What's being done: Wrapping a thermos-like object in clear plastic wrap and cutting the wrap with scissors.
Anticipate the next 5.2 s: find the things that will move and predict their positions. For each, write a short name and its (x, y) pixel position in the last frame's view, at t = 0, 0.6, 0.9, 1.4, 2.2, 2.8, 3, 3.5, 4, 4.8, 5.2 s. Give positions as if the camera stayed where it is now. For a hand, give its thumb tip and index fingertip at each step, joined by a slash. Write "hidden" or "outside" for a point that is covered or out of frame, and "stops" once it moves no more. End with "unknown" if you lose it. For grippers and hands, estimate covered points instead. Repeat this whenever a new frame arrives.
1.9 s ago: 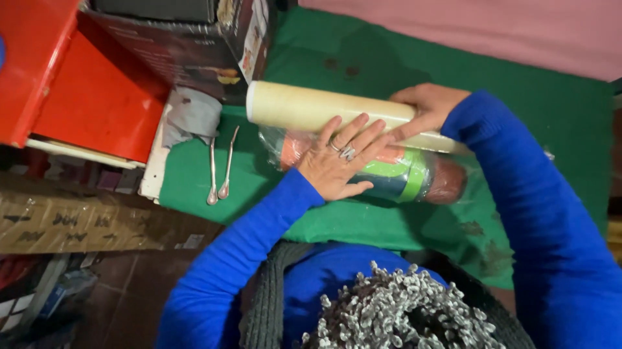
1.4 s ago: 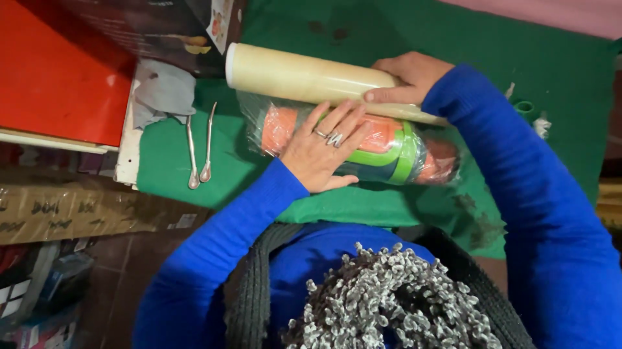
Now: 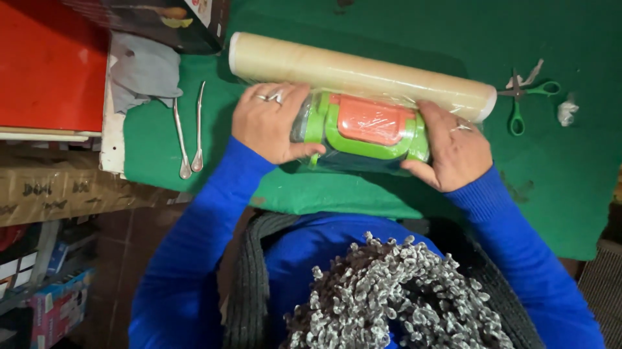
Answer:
grey, green and orange thermos: (362, 131) (359, 122) (365, 123) (366, 135) (383, 160) (368, 17) outside outside (379, 32) (381, 52) (382, 53)
left hand: (328, 152)/(304, 86) (286, 123)/(255, 65) (316, 163)/(328, 78) (305, 134)/(328, 94) (311, 152)/(335, 115) (306, 91)/outside (303, 59)/outside (306, 40)/outside (316, 63)/outside (311, 81)/outside (272, 56)/outside
right hand: (397, 165)/(419, 106) (485, 147)/(510, 113) (404, 173)/(432, 96) (416, 166)/(427, 114) (445, 192)/(458, 139) (441, 33)/outside (428, 23)/outside (419, 29)/outside (428, 86)/outside (430, 105)/(458, 23) (459, 111)/(489, 51)

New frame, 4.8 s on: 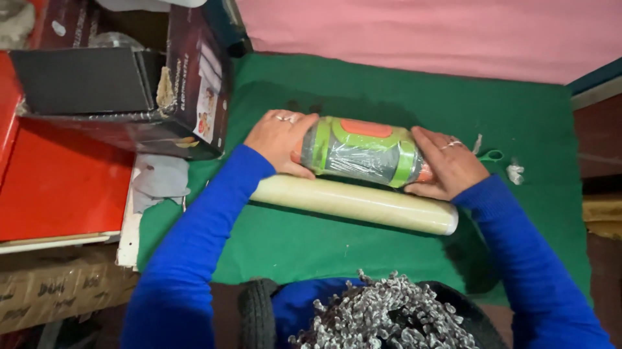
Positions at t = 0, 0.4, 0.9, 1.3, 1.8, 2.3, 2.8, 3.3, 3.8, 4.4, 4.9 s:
grey, green and orange thermos: (362, 151) (363, 150) (355, 140) (353, 140) (347, 143) (350, 144) (355, 148) stops
roll of clear plastic wrap: (348, 202) (348, 202) (311, 200) (325, 200) (334, 196) (352, 198) (356, 194) (361, 177) (360, 160) (351, 158) (341, 164)
green-handled scissors: (486, 158) (486, 158) (486, 158) (486, 158) (486, 158) (486, 158) (486, 158) (486, 158) (490, 172) (474, 210) (461, 206)
left hand: (308, 179)/(313, 117) (275, 161)/(273, 122) (340, 202)/(330, 170) (355, 220)/(349, 177) (343, 225)/(348, 186) (349, 233)/(344, 201) (360, 243)/(352, 199) (361, 239)/(350, 196) (359, 231)/(353, 191) (359, 226)/(351, 189) (359, 227)/(351, 195)
right hand: (410, 189)/(417, 129) (437, 191)/(449, 143) (420, 163)/(422, 127) (411, 168)/(417, 128) (411, 173)/(417, 131) (412, 174)/(420, 132) (456, 149)/(462, 120) (485, 165)/(490, 145) (504, 194)/(513, 179) (488, 235)/(473, 228) (483, 229)/(462, 222)

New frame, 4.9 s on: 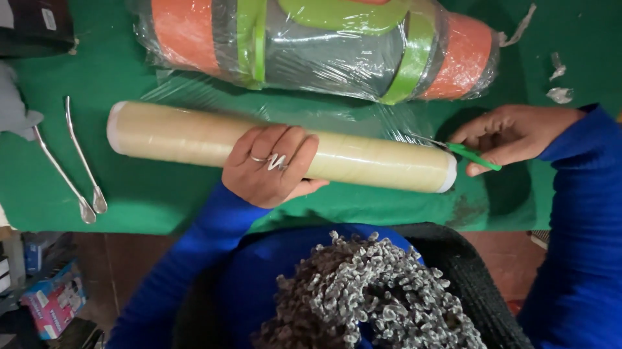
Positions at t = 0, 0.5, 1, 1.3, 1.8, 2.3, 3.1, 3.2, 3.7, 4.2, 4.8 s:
roll of clear plastic wrap: (282, 149) (277, 147) (270, 148) (267, 151) (267, 154) (278, 151) (276, 157) (273, 158) (265, 162) stops
green-handled scissors: (455, 148) (428, 151) (379, 156) (349, 163) (323, 175) (284, 185) (270, 185) (272, 182) (237, 190) (212, 202) (154, 211)
left hand: (318, 173)/(311, 135) (316, 175)/(306, 139) (314, 178)/(302, 141) (311, 179)/(300, 145) (312, 184)/(300, 149) (317, 182)/(306, 147) (300, 172)/(285, 155) (297, 176)/(284, 157) (290, 182)/(278, 160) (291, 183)/(277, 160) (288, 184)/(278, 166)
right hand: (470, 172)/(445, 155) (461, 170)/(452, 141) (448, 163)/(434, 142) (439, 162)/(425, 144) (433, 160)/(416, 137) (414, 157)/(402, 135) (398, 158)/(396, 130) (396, 158)/(397, 129) (381, 155)/(382, 126) (371, 156)/(379, 126) (346, 148)/(349, 117)

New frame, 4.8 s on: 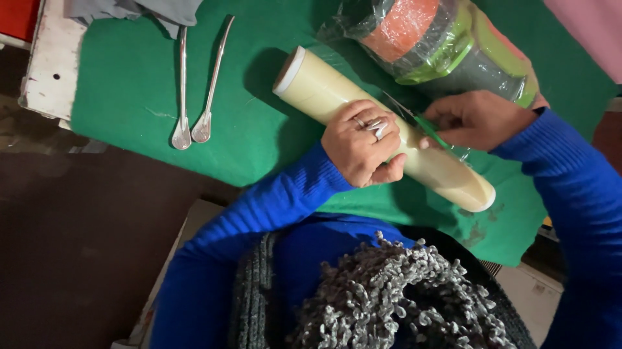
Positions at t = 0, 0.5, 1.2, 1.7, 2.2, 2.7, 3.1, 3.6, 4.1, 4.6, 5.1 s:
roll of clear plastic wrap: (385, 132) (385, 132) (385, 133) (384, 134) (387, 130) (386, 130) (385, 131) (388, 135) (412, 149) (408, 144) (388, 150)
green-handled scissors: (417, 119) (399, 108) (375, 100) (368, 101) (345, 98) (329, 93) (322, 82) hidden (568, 186) outside outside
left hand: (402, 156)/(393, 137) (403, 156)/(390, 143) (405, 158)/(384, 152) (406, 157)/(382, 151) (409, 157)/(382, 148) (409, 158)/(382, 149) (409, 159)/(383, 149) (401, 166)/(378, 153) (387, 179)/(361, 171) (381, 111)/(360, 91) (336, 15)/outside
right hand: (426, 146)/(428, 121) (423, 132)/(415, 115) (408, 125)/(404, 109) (406, 121)/(399, 104) (387, 111)/(399, 109) (385, 105)/(387, 95) (371, 97)/(380, 83) (443, 141)/(464, 93) (518, 197)/(539, 203) (514, 177)/(503, 169) (478, 143)/(490, 128)

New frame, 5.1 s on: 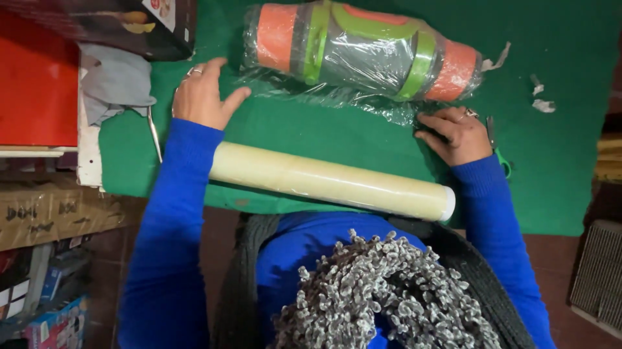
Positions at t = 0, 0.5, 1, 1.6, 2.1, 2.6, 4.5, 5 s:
grey, green and orange thermos: (363, 52) (363, 52) (363, 52) (357, 35) (352, 26) (359, 22) hidden (351, 3)
roll of clear plastic wrap: (325, 180) (325, 180) (325, 180) (325, 180) (325, 180) (325, 180) (325, 180) (335, 75)
left hand: (244, 93)/(223, 60) (241, 81)/(230, 55) (233, 69)/(230, 71) (221, 38)/(218, 50) (213, 5)/(215, 11) (314, 51)/outside unknown
right hand: (420, 136)/(421, 119) (428, 126)/(429, 118) (438, 111)/(443, 110) (451, 76)/(460, 73) (450, 54)/(454, 39) (448, 52)/(455, 47) (459, 21)/(470, 13) (387, 63)/outside

